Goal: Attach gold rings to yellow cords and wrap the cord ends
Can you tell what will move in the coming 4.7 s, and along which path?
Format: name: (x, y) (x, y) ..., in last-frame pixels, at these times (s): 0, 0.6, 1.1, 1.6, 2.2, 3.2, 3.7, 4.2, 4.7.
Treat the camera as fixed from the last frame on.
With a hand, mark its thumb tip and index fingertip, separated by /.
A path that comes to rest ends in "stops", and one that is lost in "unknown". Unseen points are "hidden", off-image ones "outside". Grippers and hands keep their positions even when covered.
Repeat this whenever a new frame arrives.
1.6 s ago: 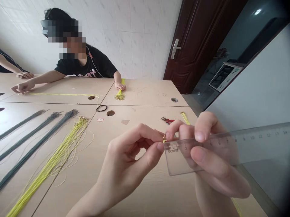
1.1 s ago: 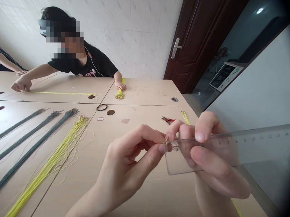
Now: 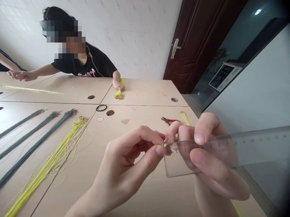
clear plastic ruler: (229, 151) (229, 152) (229, 152) (229, 152) (229, 152) (226, 130) hidden (132, 126) (132, 132)
yellow cord with gold ring: (165, 145) (166, 146) (165, 145) (165, 145) (165, 146) (136, 124) (110, 123) (122, 127) (138, 133)
left hand: (162, 146)/(164, 157) (161, 146)/(164, 159) (163, 146)/(163, 158) (162, 147)/(162, 160) (161, 146)/(161, 160) (138, 128)/(142, 135) (108, 124)/(110, 132) (122, 128)/(125, 139) (136, 133)/(140, 145)
right hand: (193, 149)/(217, 152) (194, 152)/(215, 153) (192, 151)/(216, 155) (193, 150)/(215, 151) (195, 151)/(221, 152) (192, 120)/(177, 132) (139, 147)/(147, 151) (137, 148)/(140, 149) unknown

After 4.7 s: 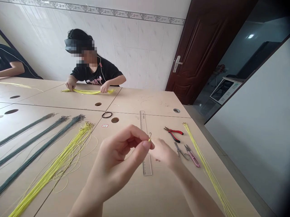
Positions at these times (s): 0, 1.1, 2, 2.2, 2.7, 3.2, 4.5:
yellow cord with gold ring: (150, 140) (169, 151) (176, 158) (175, 159) (176, 160) (176, 162) (175, 164)
left hand: (147, 140)/(152, 151) (159, 152)/(166, 158) (164, 157)/(172, 164) (164, 157)/(172, 163) (166, 158)/(171, 164) (168, 160)/(173, 167) (168, 168)/(173, 177)

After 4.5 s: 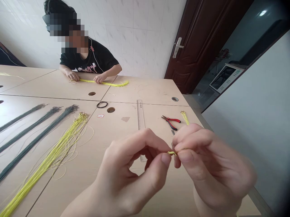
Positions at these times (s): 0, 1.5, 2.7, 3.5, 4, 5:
left hand: (163, 157)/(168, 167) (161, 156)/(166, 169) (161, 158)/(167, 171) (163, 159)/(171, 171) (163, 159)/(169, 171) (159, 160)/(165, 176)
right hand: (180, 149)/(179, 160) (178, 154)/(177, 162) (178, 153)/(177, 161) (179, 153)/(178, 162) (179, 155)/(177, 162) (179, 157)/(175, 154)

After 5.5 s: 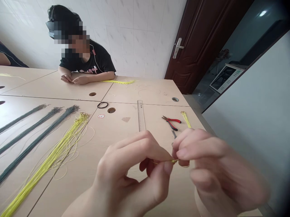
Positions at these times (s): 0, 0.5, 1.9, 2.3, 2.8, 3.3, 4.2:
yellow cord with gold ring: (174, 161) (175, 163) (175, 164) (175, 165) (175, 165) (172, 163) (227, 138)
left hand: (159, 159)/(170, 176) (159, 167)/(175, 180) (160, 164)/(174, 177) (160, 165)/(177, 176) (160, 164)/(174, 177) (157, 161)/(169, 176) (188, 175)/(187, 186)
right hand: (201, 171)/(186, 163) (190, 164)/(188, 179) (180, 161)/(183, 176) (181, 160)/(184, 176) (182, 162)/(183, 177) (187, 156)/(180, 172) (264, 99)/(257, 103)

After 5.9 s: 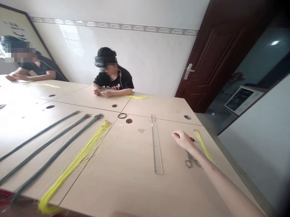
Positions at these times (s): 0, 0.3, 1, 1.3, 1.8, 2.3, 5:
yellow cord with gold ring: hidden hidden hidden hidden (106, 122) (101, 122) (121, 148)
right hand: (172, 135)/(172, 133) (158, 150)/(158, 144) (158, 149)/(158, 144) (159, 148)/(158, 143) (158, 148)/(158, 143) (159, 148)/(158, 143) (162, 147)/(161, 143)

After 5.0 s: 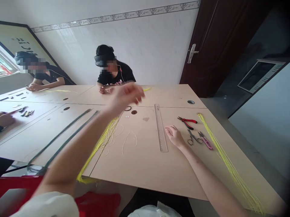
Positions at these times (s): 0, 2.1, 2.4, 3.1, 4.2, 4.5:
yellow cord with gold ring: (129, 133) (137, 137) (138, 136) (170, 115) stops
left hand: (142, 109)/(140, 109) (114, 110)/(113, 110) (122, 106)/(121, 105) (173, 115)/(174, 114) (171, 115)/(171, 120) (171, 118)/(172, 122)
right hand: (165, 130)/(164, 128) (174, 126)/(173, 126) (173, 126)/(172, 127) (172, 112)/(171, 115) (174, 114)/(172, 116) (175, 114)/(174, 116)

